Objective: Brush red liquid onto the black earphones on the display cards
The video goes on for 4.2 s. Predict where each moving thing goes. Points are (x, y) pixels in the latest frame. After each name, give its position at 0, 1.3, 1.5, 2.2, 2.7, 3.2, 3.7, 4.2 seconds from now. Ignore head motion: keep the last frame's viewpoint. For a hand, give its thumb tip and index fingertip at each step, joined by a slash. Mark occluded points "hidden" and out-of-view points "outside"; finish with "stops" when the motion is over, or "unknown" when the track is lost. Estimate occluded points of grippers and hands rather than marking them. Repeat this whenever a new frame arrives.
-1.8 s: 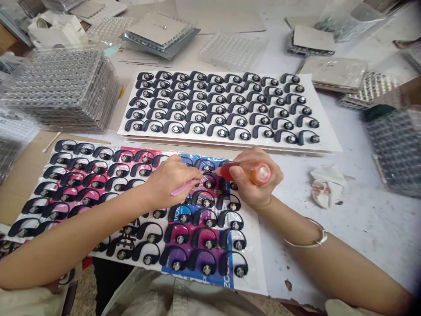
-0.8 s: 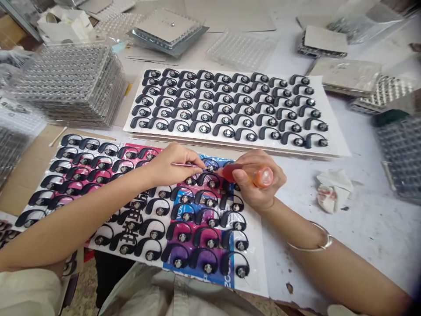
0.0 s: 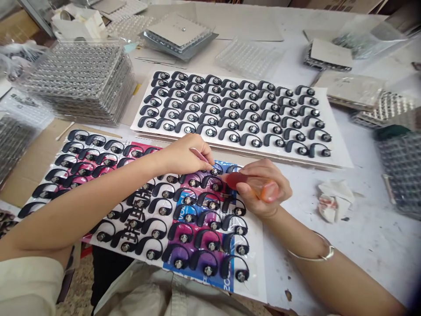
red liquid squeeze bottle: (253, 186) (249, 187) (312, 157) (320, 234) (320, 256) (340, 176) (312, 158) (293, 180)
thin pink brush: (200, 156) (198, 156) (194, 161) (60, 187) (63, 182) (202, 229) (234, 219) (238, 189)
left hand: (209, 168)/(212, 168) (208, 167)/(210, 168) (206, 170)/(208, 170) (87, 176)/(83, 167) (91, 176)/(85, 166) (220, 214)/(229, 214) (247, 199)/(244, 197) (242, 201)/(242, 197)
right hand: (236, 183)/(242, 173) (228, 183)/(237, 176) (321, 137)/(297, 158) (324, 215)/(311, 220) (327, 244)/(302, 242) (380, 153)/(323, 160) (311, 143)/(294, 150) (269, 174)/(278, 171)

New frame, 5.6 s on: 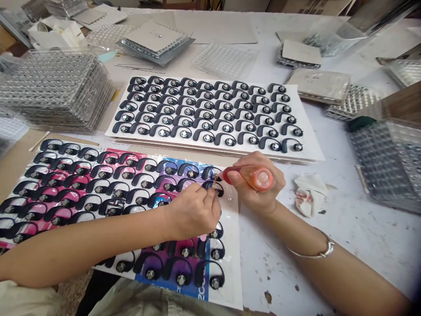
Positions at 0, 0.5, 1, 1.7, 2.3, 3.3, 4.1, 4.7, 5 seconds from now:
red liquid squeeze bottle: (248, 177) (251, 177) (260, 175) (257, 196) (251, 194) (258, 195) stops
thin pink brush: (212, 187) (204, 234) (203, 231) (203, 231) (202, 231) (200, 230) (196, 211) (195, 197) (195, 189)
left hand: (214, 200)/(215, 197) (215, 200)/(215, 197) (213, 199)/(214, 196) (212, 198)/(214, 197) (212, 197)/(214, 197) (211, 197)/(214, 197) (205, 193)/(212, 194) (204, 189)/(209, 191) (205, 185)/(209, 190)
right hand: (228, 170)/(234, 173) (229, 169)/(237, 169) (243, 169)/(248, 167) (232, 191)/(244, 180) (228, 190)/(239, 178) (235, 187)/(243, 180) stops

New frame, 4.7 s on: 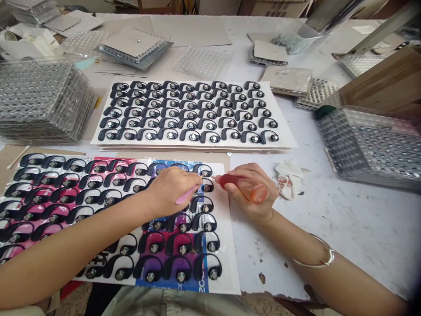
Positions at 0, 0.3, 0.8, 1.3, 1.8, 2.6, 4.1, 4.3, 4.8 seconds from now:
red liquid squeeze bottle: (243, 187) (243, 188) (245, 182) (242, 184) (240, 184) (261, 168) (245, 192) (242, 192) (239, 195)
thin pink brush: (187, 195) (187, 187) (184, 178) (183, 174) (182, 173) (184, 234) (195, 253) stops
left hand: (195, 186)/(200, 188) (195, 182)/(199, 186) (196, 178)/(201, 182) (196, 177)/(201, 178) (195, 176)/(199, 178) (199, 208)/(209, 208) (206, 215)/(207, 210) stops
right hand: (223, 182)/(229, 174) (224, 183)/(229, 174) (230, 178)/(231, 171) (226, 180)/(228, 173) (222, 180)/(226, 172) (252, 166)/(251, 162) (230, 189)/(235, 181) (225, 189)/(231, 183) (221, 191)/(228, 185)

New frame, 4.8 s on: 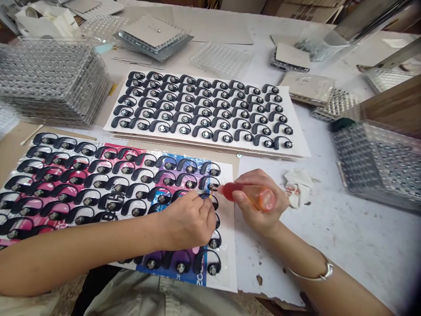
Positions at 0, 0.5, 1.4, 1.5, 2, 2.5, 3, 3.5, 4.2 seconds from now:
red liquid squeeze bottle: (249, 196) (249, 197) (251, 197) (252, 197) (251, 197) (253, 197) (257, 198) stops
right hand: (231, 190)/(239, 185) (230, 192)/(238, 186) (231, 190)/(241, 184) (232, 190)/(241, 184) (232, 191)/(241, 186) (234, 190)/(242, 186) (237, 189)/(245, 188) stops

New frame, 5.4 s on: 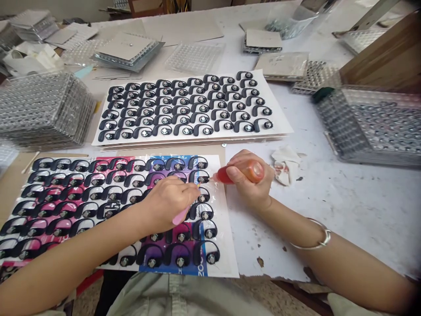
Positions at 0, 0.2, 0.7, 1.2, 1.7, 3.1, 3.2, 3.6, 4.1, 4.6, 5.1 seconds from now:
red liquid squeeze bottle: (241, 172) (240, 172) (240, 171) (241, 170) (239, 171) (233, 186) (232, 186) (231, 186) (289, 154) (249, 179) (230, 204)
thin pink brush: (183, 213) (183, 213) (182, 209) (182, 203) (182, 199) (176, 177) (176, 177) (176, 178) (174, 213) (182, 257) (191, 270)
left hand: (189, 197)/(201, 196) (189, 197)/(201, 196) (191, 195)/(197, 198) (192, 193)/(197, 195) (192, 191)/(198, 194) (191, 182)/(195, 183) (191, 182)/(195, 184) (189, 183)/(195, 184) (187, 202)/(196, 203) (196, 224)/(201, 223) (200, 229)/(203, 221)
right hand: (226, 167)/(230, 167) (226, 167)/(231, 168) (226, 165)/(230, 169) (230, 164)/(232, 168) (227, 166)/(229, 167) (216, 184)/(220, 179) (215, 185)/(219, 179) (215, 184)/(219, 178) (281, 138)/(267, 153) (239, 175)/(239, 170) (211, 201)/(219, 195)

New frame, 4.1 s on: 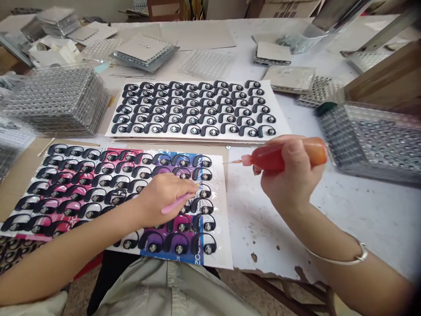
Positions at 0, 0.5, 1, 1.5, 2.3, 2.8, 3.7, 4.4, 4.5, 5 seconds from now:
red liquid squeeze bottle: (287, 155) (250, 176) (231, 197) (228, 202) (229, 200) (231, 198) (233, 199) (243, 213) (245, 213) (237, 210)
thin pink brush: (178, 202) (183, 243) (190, 255) (190, 258) (190, 258) (191, 258) (188, 258) (186, 252) stops
left hand: (191, 193)/(199, 195) (197, 215)/(202, 215) (201, 220)/(203, 214) (201, 221)/(203, 215) (202, 220)/(202, 216) (202, 221)/(202, 215) (200, 219)/(202, 216) (196, 215)/(200, 215) stops
right hand: (282, 140)/(268, 153) (242, 172)/(241, 168) (213, 194)/(221, 189) (211, 198)/(216, 190) (211, 195)/(219, 191) (214, 193)/(221, 190) (214, 193)/(223, 191) (226, 211)/(233, 197) (222, 211)/(230, 199) (217, 210)/(225, 197)

